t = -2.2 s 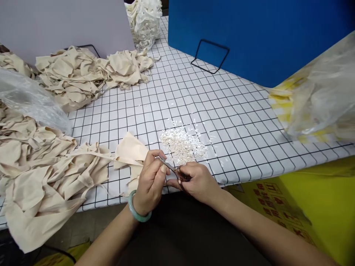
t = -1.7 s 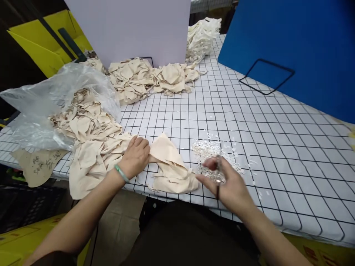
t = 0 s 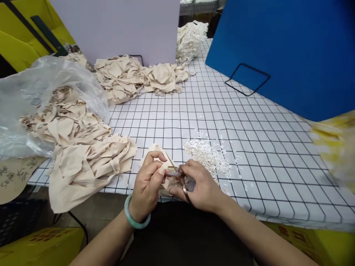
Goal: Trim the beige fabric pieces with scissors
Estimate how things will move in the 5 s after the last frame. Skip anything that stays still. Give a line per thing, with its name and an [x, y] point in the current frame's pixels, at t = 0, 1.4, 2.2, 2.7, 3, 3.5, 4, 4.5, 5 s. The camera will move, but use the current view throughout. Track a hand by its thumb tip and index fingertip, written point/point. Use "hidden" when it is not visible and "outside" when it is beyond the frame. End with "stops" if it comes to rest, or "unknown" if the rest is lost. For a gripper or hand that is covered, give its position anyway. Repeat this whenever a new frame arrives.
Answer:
metal scissors: [179, 174] [206, 171] [175, 93] [177, 117] [158, 130] [169, 140] [180, 150] [182, 170] [179, 173]
beige fabric piece with straps: [159, 159] [165, 160] [162, 130] hidden hidden hidden hidden hidden hidden
beige fabric piece with straps: hidden hidden hidden hidden hidden hidden [122, 144] [132, 149] [129, 149]
left hand: [161, 166]/[168, 180] [186, 170]/[189, 183] [154, 98]/[157, 94] [182, 125]/[183, 120] [137, 155]/[137, 144] [103, 133]/[110, 130] [134, 151]/[124, 163] [138, 173]/[139, 177] [120, 164]/[113, 148]
right hand: [167, 189]/[182, 184] [196, 174]/[213, 186] [167, 103]/[171, 99] [165, 131]/[171, 132] [153, 136]/[159, 135] [162, 144]/[171, 144] [175, 156]/[183, 150] [186, 179]/[191, 180] [123, 139]/[124, 134]

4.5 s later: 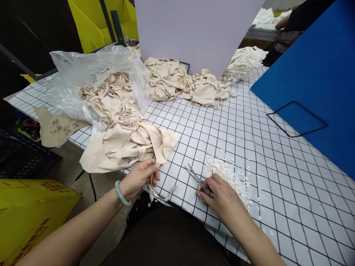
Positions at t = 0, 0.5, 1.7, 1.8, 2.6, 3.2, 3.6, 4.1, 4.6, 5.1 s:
metal scissors: [199, 181] [197, 183] [197, 183] [197, 183] [197, 183] [197, 183] [200, 182] [230, 171] [204, 165] [184, 163]
beige fabric piece with straps: [163, 143] [157, 142] [171, 138] [167, 137] [171, 144] [172, 144] [184, 146] [182, 152] [173, 154] [172, 153]
left hand: [163, 166]/[160, 170] [143, 152]/[143, 136] [154, 150]/[153, 154] [153, 155]/[155, 148] [162, 154]/[163, 160] [155, 159]/[157, 161] [162, 135]/[166, 136] [195, 174]/[200, 181] [165, 169]/[169, 179] [166, 170]/[173, 177]
right hand: [201, 192]/[206, 194] [156, 131]/[158, 127] [159, 144]/[153, 135] [160, 143]/[156, 148] [176, 172]/[164, 165] [206, 167]/[202, 167] [211, 189]/[207, 190] [230, 186]/[220, 175] [198, 176]/[195, 164] [164, 176]/[175, 168]

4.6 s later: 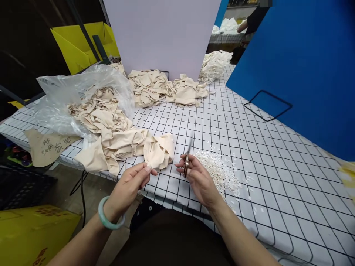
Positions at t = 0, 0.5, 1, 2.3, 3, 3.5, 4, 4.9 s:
metal scissors: [187, 157] [169, 157] [197, 179] [202, 189] [248, 184] [182, 172] [248, 183] [185, 170]
beige fabric piece with straps: [158, 151] [156, 150] [160, 155] [172, 157] [176, 175] [166, 169] [194, 183] [167, 174]
left hand: [151, 165]/[157, 175] [150, 164]/[158, 171] [177, 163]/[182, 176] [196, 176]/[201, 189] [167, 164]/[174, 163] [150, 169]/[155, 170] [158, 154]/[161, 150] [148, 162]/[149, 165]
right hand: [183, 168]/[181, 158] [151, 172]/[163, 164] [185, 193]/[194, 184] [194, 198]/[210, 205] [226, 183]/[237, 181] [179, 181]/[180, 175] [217, 182]/[228, 181] [171, 173]/[180, 163]

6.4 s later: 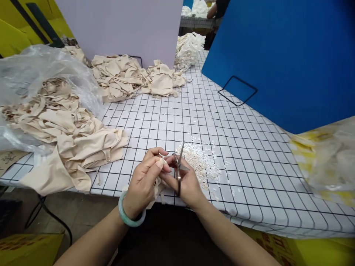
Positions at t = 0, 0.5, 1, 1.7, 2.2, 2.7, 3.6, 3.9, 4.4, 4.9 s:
metal scissors: [179, 163] [185, 173] [188, 180] [190, 180] [208, 181] [163, 174] [148, 128] [155, 167] [156, 172] [156, 172]
beige fabric piece with straps: [159, 181] [166, 186] [151, 180] [153, 178] [156, 180] [147, 174] hidden hidden hidden hidden
left hand: [160, 159]/[169, 172] [168, 163]/[175, 173] [179, 172]/[184, 183] [185, 174]/[190, 186] [186, 171]/[187, 182] [144, 172]/[154, 167] [101, 127]/[106, 123] [113, 124]/[110, 116] [143, 108]/[144, 104] [140, 143]/[140, 137]
right hand: [161, 171]/[167, 164] [172, 186]/[182, 180] [177, 191]/[196, 194] [179, 188]/[198, 194] [197, 183]/[209, 186] [155, 173]/[155, 168] [144, 139]/[149, 136] [167, 170]/[160, 164] [131, 127]/[127, 111] [104, 117]/[104, 112]

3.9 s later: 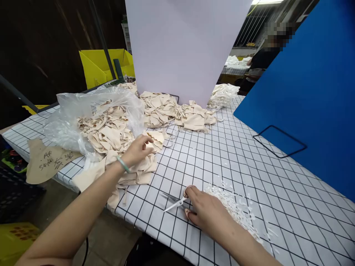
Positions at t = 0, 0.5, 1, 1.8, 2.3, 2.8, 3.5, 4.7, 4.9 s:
metal scissors: [181, 202] [182, 211] stops
beige fabric piece with straps: [156, 139] [155, 138] [155, 138] [163, 161] [169, 161] [169, 161] [166, 158] [171, 183] [160, 185]
left hand: [153, 150]/[152, 142] [185, 144]/[186, 140] [175, 175]/[176, 169] [148, 191]/[151, 183] [173, 210]/[170, 184] [187, 211]/[179, 185] [154, 161]/[158, 160] [156, 164]/[165, 174] [143, 137]/[154, 145]
right hand: [193, 211]/[186, 201] [165, 154]/[164, 139] [146, 140]/[146, 136] [168, 154]/[169, 152] [181, 214]/[177, 214] [193, 209]/[190, 211] [182, 159]/[178, 157] [190, 183]/[184, 184] [195, 212]/[187, 209]

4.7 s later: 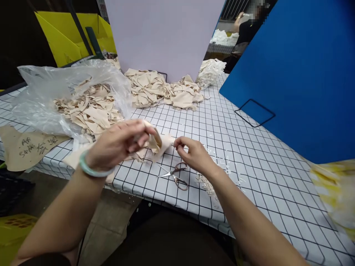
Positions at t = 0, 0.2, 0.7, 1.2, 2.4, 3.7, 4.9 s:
metal scissors: [172, 174] [174, 174] [201, 173] [200, 173] [205, 189] [218, 195] [183, 189]
beige fabric piece with straps: [161, 145] [151, 141] [160, 144] [175, 155] [175, 161] [186, 161] [163, 167]
left hand: [146, 127]/[155, 135] [130, 103]/[143, 108] [173, 150]/[177, 154] [191, 172]/[195, 185] [195, 172]/[198, 186] [216, 183]/[218, 193] [163, 198]/[161, 196]
right hand: [179, 151]/[174, 152] [184, 174]/[177, 173] [202, 175]/[198, 171] [187, 177]/[190, 169] [198, 200]/[210, 199] [210, 198]/[228, 213] [172, 192]/[178, 187]

